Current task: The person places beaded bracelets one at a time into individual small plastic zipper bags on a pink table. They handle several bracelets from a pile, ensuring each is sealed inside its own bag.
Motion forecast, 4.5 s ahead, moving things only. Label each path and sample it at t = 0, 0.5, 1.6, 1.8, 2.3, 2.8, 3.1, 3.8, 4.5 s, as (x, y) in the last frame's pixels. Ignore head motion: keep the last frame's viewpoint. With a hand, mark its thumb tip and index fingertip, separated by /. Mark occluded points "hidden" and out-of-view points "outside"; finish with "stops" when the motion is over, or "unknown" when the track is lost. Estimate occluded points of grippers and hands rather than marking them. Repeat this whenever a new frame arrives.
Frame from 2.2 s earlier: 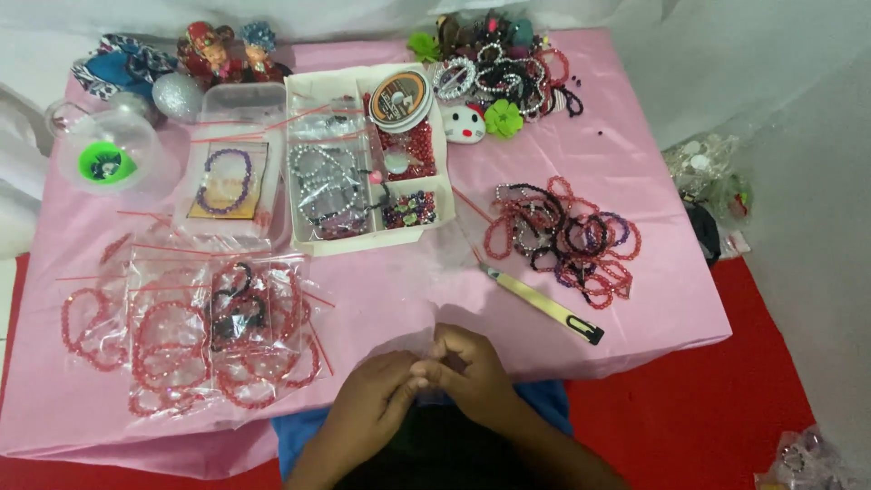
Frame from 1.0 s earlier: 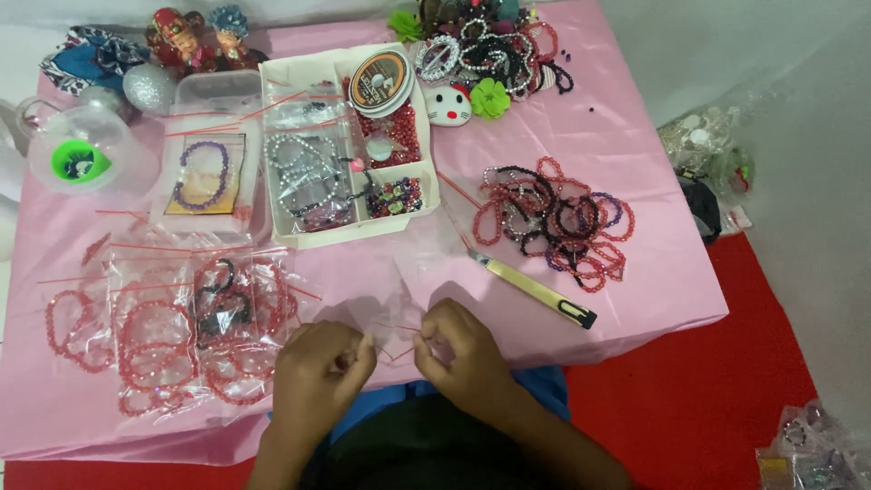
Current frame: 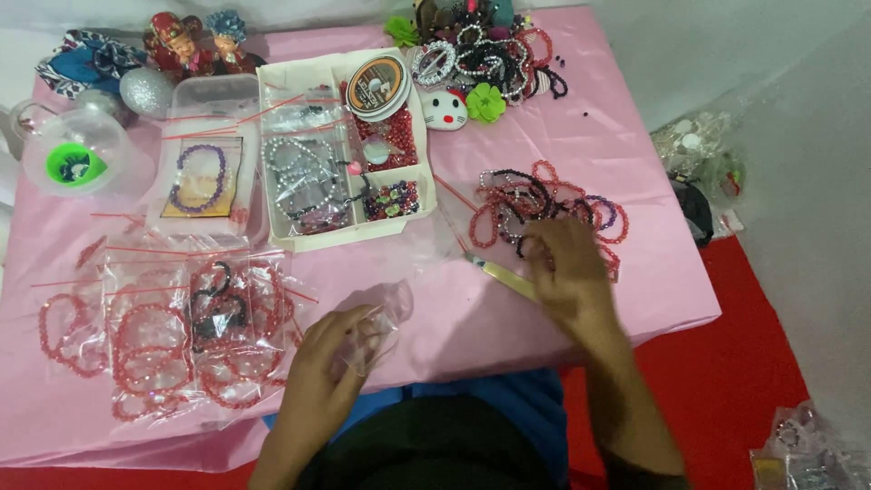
clear zipper bag with red seal: (377, 327) (372, 339) (397, 335) (404, 325) (418, 293) (424, 303) (413, 310) (426, 305) (401, 298)
black beaded bracelet: (517, 193) (536, 199) (549, 164) (559, 164) (515, 224) (430, 279) (416, 313) (428, 282) (423, 286)
left hand: (369, 349)/(371, 310) (359, 360)/(380, 330) (403, 343)/(405, 334) (411, 335)/(418, 333) (438, 312)/(433, 298) (432, 320)/(446, 300) (431, 314)/(448, 311) (434, 320)/(445, 293) (419, 314)/(422, 281)
right hand: (535, 246)/(524, 242) (567, 198)/(559, 191) (569, 135)/(560, 131) (584, 137)/(570, 129) (571, 199)/(550, 181) (462, 259)/(429, 253) (448, 310)/(420, 306) (428, 250)/(411, 245) (446, 256)/(433, 247)

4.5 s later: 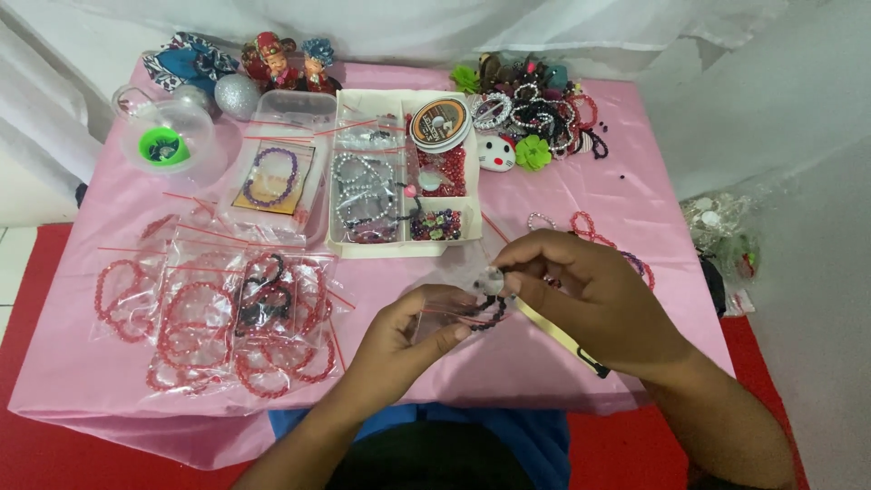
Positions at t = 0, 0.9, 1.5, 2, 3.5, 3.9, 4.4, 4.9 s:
clear zipper bag with red seal: (449, 313) (448, 322) (442, 331) (436, 333) (438, 314) (435, 316) stops
black beaded bracelet: (483, 302) (481, 316) (474, 313) (476, 297) (448, 291) (437, 299) (434, 307) (435, 293)
left hand: (466, 331)/(470, 301) (466, 327)/(471, 310) (456, 326)/(459, 314) (452, 324)/(457, 308) (452, 321)/(454, 305) (455, 323)/(463, 308) (448, 321)/(455, 288) (440, 316)/(449, 287)
right hand: (509, 279)/(496, 270) (491, 292)/(470, 275) (489, 300)/(470, 278) (496, 294)/(484, 294) (486, 291)/(463, 269) (471, 298)/(455, 297) (463, 327)/(441, 315) (466, 317)/(456, 281)

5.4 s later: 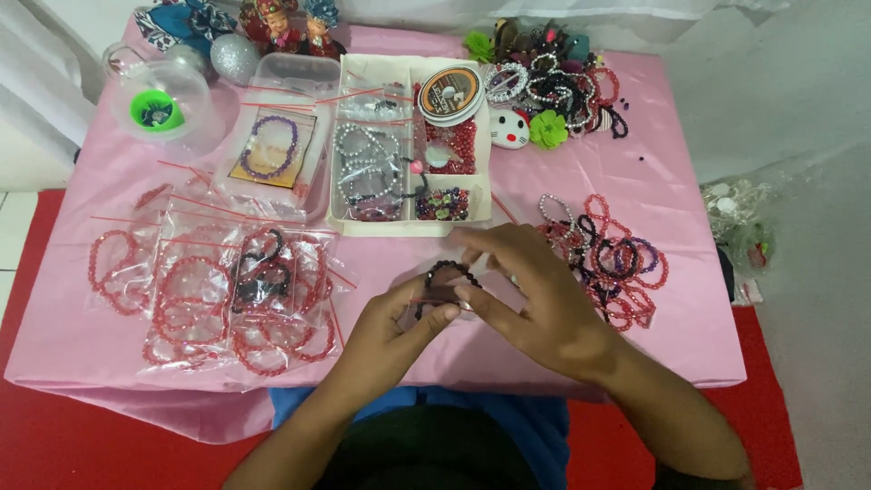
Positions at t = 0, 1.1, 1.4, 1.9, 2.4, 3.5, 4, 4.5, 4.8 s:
clear zipper bag with red seal: (438, 305) (449, 303) (451, 305) (449, 310) (436, 300) (495, 259) (479, 293) (440, 400) (436, 392)
black beaded bracelet: (446, 284) (451, 290) (452, 293) (440, 299) (439, 298) (495, 273) (470, 309) (422, 404) (412, 397)
left hand: (457, 309)/(469, 288) (444, 297)/(454, 282) (451, 303)/(456, 283) (455, 305)/(456, 273) (436, 290)/(433, 271) (434, 293)/(440, 253) (442, 311)/(451, 281) (432, 377)/(439, 374) (426, 372)/(424, 369)
right hand: (462, 291)/(450, 248) (474, 292)/(453, 281) (474, 297)/(465, 285) (463, 306)/(459, 302) (489, 298)/(472, 291) (571, 264)/(557, 272) (541, 287)/(529, 287) (484, 407)/(489, 403) (477, 404)/(481, 383)

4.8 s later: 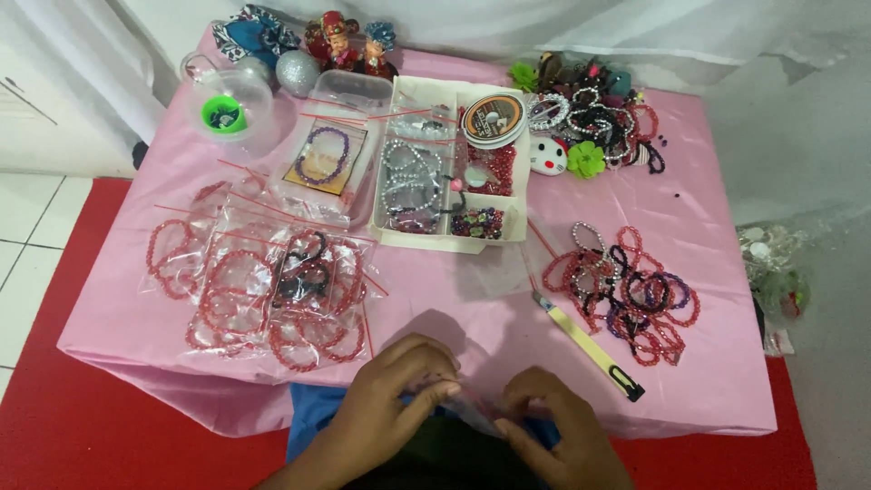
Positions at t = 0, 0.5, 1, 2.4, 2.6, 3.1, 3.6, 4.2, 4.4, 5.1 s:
clear zipper bag with red seal: (463, 406) (460, 386) (429, 378) (419, 149) (425, 153) (422, 174) stops
black beaded bracelet: (441, 407) (427, 394) (413, 382) hidden hidden (412, 184) stops
clear zipper bag with red seal: (501, 265) (501, 265) (501, 265) (501, 265) (514, 291) (507, 313) (464, 334) (492, 356) (518, 383) (504, 375)
left hand: (456, 384)/(454, 381) (469, 401)/(466, 397) (409, 356)/(412, 359) (442, 192)/(434, 145) (450, 193)/(439, 133) (446, 331)/(452, 320) (419, 333)/(415, 305) (449, 373)/(449, 342) (472, 401)/(450, 389) (470, 398)/(450, 410)
right hand: (500, 422)/(504, 403) (476, 409)/(475, 406) (467, 400)/(469, 399) (449, 356)/(465, 310) (454, 360)/(465, 326) (477, 375)/(469, 372) (464, 422)/(464, 409) (481, 402)/(486, 409) (479, 396)/(495, 407) (469, 403)/(486, 418)

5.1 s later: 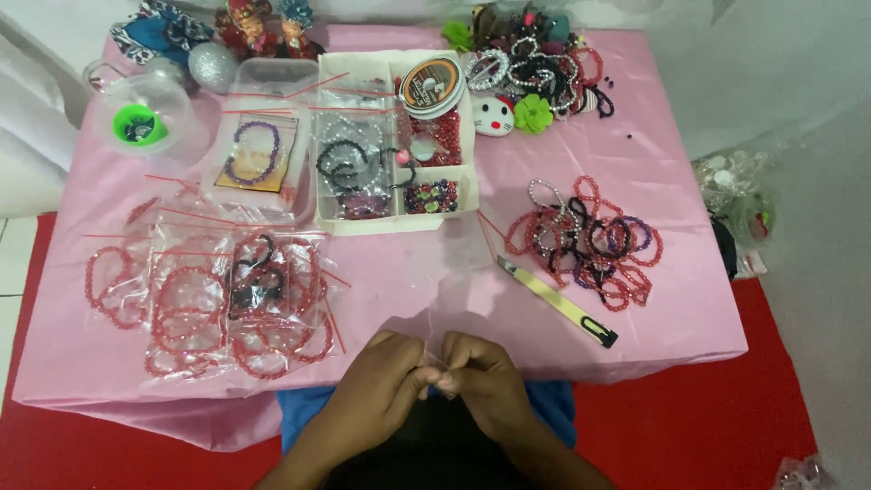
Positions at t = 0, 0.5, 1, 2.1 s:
clear zipper bag with red seal: (435, 347) (426, 343) (448, 316) (473, 333)
left hand: (436, 371)/(421, 387) (411, 361)/(389, 383) (440, 372)/(439, 369) (425, 339)/(431, 323)
right hand: (437, 376)/(457, 387) (447, 365)/(425, 363) (438, 346)/(458, 290) (473, 363)/(470, 303)

